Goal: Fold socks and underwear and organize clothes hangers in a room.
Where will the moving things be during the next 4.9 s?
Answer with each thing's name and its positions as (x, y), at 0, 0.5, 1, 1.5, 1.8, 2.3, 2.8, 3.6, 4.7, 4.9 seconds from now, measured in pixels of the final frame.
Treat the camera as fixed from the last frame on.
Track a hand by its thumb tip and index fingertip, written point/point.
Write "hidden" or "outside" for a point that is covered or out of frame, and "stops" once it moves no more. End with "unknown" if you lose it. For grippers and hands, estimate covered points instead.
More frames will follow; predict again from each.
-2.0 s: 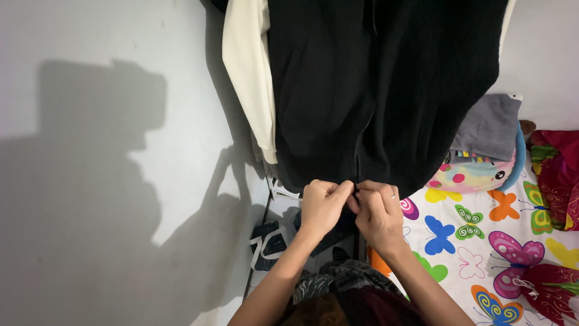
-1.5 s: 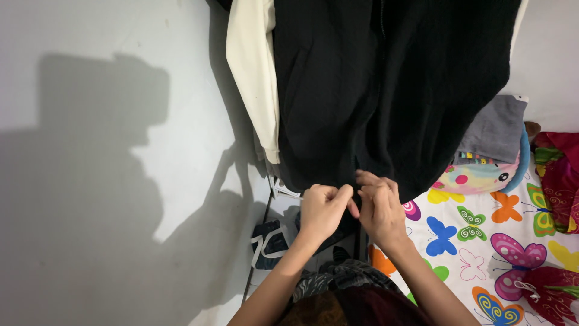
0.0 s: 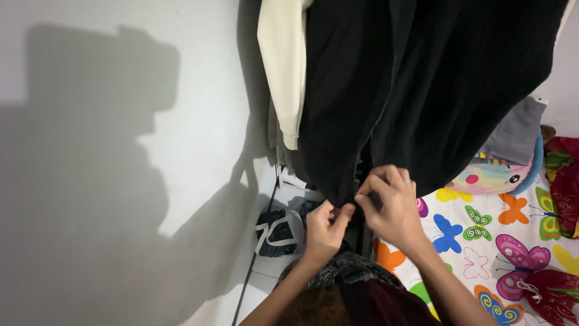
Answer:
black zip-up jacket: (407, 81) (393, 79) (386, 77) (397, 86) (408, 91) (401, 96) (400, 97) (396, 96) (400, 103) (399, 102)
left hand: (353, 206)/(349, 211) (343, 202)/(351, 211) (347, 196)/(350, 204) (349, 204)/(347, 215) (339, 209)/(339, 221) (336, 210)/(336, 223) (338, 210)/(339, 219) (338, 212)/(343, 219) (338, 213)/(334, 226) (340, 214)/(337, 226)
right hand: (361, 197)/(364, 192) (356, 202)/(360, 199) (360, 195)/(362, 194) (358, 199)/(361, 198) (346, 203)/(348, 200) (344, 207)/(345, 204) (345, 210)/(351, 205) (355, 182)/(356, 193) (353, 220)/(349, 226) (354, 218)/(351, 223)

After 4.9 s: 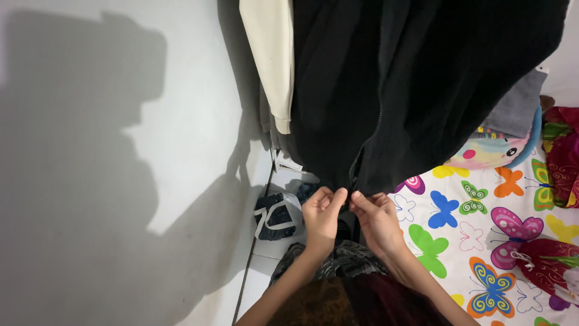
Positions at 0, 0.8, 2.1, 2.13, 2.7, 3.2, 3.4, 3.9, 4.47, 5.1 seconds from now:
black zip-up jacket: (407, 72) (389, 75) (384, 69) (383, 68) (378, 67) (380, 52) (377, 38) outside (380, 18) (388, 2)
left hand: (342, 190)/(339, 203) (341, 193)/(339, 209) (338, 185)/(340, 199) (338, 185)/(341, 198) (342, 186)/(342, 191) (335, 180)/(338, 185) (339, 177)/(340, 184) (326, 161)/(325, 174) (324, 170)/(323, 175) (318, 162)/(321, 170)
right hand: (356, 194)/(353, 199) (341, 209)/(355, 192) (346, 175)/(349, 174) (346, 176)/(350, 175) (351, 184)/(356, 182) (348, 124)/(373, 92) (333, 14)/outside outside outside outside

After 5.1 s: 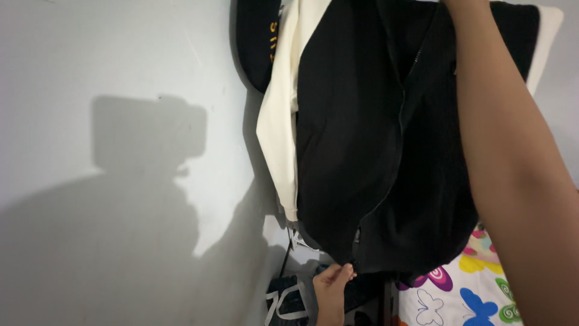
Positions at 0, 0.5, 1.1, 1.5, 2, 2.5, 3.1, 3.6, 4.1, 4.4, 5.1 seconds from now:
black zip-up jacket: (394, 136) (402, 157) (373, 166) (373, 173) (374, 172) (383, 173) (392, 176) (394, 175) (390, 179) (380, 180) (380, 183)
left hand: (348, 264)/(352, 272) (359, 270)/(353, 279) (356, 269)/(354, 279) (360, 276)/(351, 296) (355, 278)/(354, 294) (353, 284)/(355, 299) (360, 283)/(362, 294) (364, 284)/(365, 304) (363, 293)/(366, 307) (357, 289)/(357, 307) (355, 282)/(348, 302)
right hand: outside/(432, 5) (387, 291)/(379, 294) (372, 271)/(374, 275) (371, 276)/(371, 281) (365, 285)/(371, 274) (363, 279)/(366, 279) (371, 282)/(372, 280) (372, 282)/(373, 282) (354, 248)/(372, 241) (355, 226)/(350, 224) (360, 210)/(370, 204)

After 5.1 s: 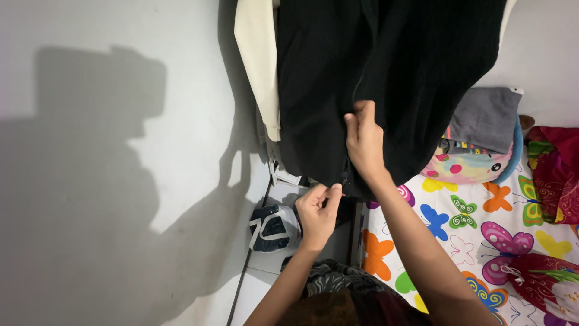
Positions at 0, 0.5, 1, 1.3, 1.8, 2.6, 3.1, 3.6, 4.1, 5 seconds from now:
black zip-up jacket: (375, 80) (380, 81) (379, 81) (381, 87) (371, 85) (371, 87) (371, 96) (370, 93) (359, 87) (365, 85)
left hand: (338, 185)/(330, 203) (338, 190)/(335, 203) (340, 191)/(340, 205) (339, 195)/(339, 209) (340, 195)/(340, 196) (342, 200)/(341, 206) (348, 194)/(346, 204) (350, 193)/(337, 208) (343, 188)/(336, 201) (338, 180)/(330, 194)
right hand: (350, 114)/(360, 107) (348, 181)/(353, 173) (350, 186)/(356, 182) (350, 187)/(360, 180) (351, 190)/(353, 187) (356, 201)/(354, 203) (360, 200)/(357, 198) (360, 202)/(358, 196) (361, 157)/(371, 155) (350, 188)/(355, 165)

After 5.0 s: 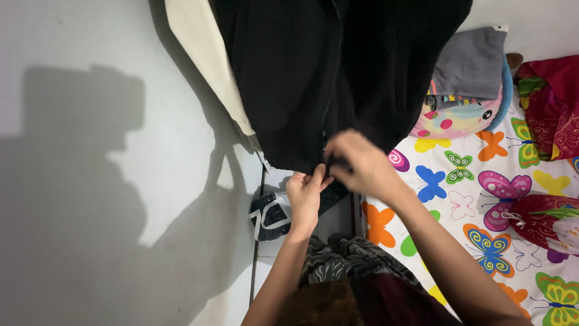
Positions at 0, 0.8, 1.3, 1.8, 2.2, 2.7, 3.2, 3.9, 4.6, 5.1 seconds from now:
black zip-up jacket: (335, 63) (320, 67) (334, 61) (357, 55) (360, 51) (359, 53) (359, 54) (362, 58) (362, 60) (351, 59)
left hand: (322, 164)/(316, 180) (319, 170)/(319, 180) (326, 169)/(322, 181) (336, 172)/(332, 174) (338, 174)/(335, 178) (338, 167)/(332, 182) (341, 167)/(345, 171) (338, 169)/(340, 187) (356, 172)/(351, 176) (350, 179)/(339, 185)
right hand: (333, 171)/(334, 148) (325, 166)/(328, 162) (334, 159)/(336, 159) (347, 158)/(351, 157) (349, 162)/(353, 162) (355, 157)/(360, 158) (351, 159)/(354, 157) (344, 155)/(349, 155) (366, 169)/(369, 167) (366, 172)/(368, 170)

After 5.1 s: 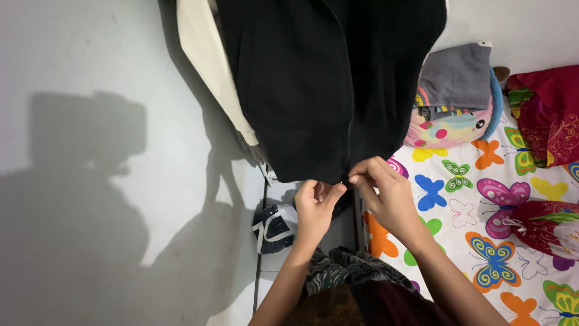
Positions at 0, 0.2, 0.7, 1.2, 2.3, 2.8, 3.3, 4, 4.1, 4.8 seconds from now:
black zip-up jacket: (330, 74) (327, 74) (323, 81) (319, 83) (334, 87) (331, 86) (348, 78) (357, 74) (354, 75) (346, 79)
left hand: (341, 185)/(331, 192) (336, 181)/(330, 194) (320, 186)/(322, 191) (331, 190)/(321, 167) (301, 161)/(308, 160) (313, 165)/(313, 161) (343, 166)/(338, 154) (368, 169)/(363, 160) (368, 169)/(362, 161) (358, 179)/(345, 185)
right hand: (354, 177)/(356, 175) (347, 183)/(351, 178) (333, 191)/(334, 186) (346, 194)/(349, 178) (349, 201)/(351, 201) (338, 201)/(328, 194) (358, 184)/(359, 184) (385, 180)/(383, 183) (383, 178)/(382, 182) (370, 177)/(370, 182)

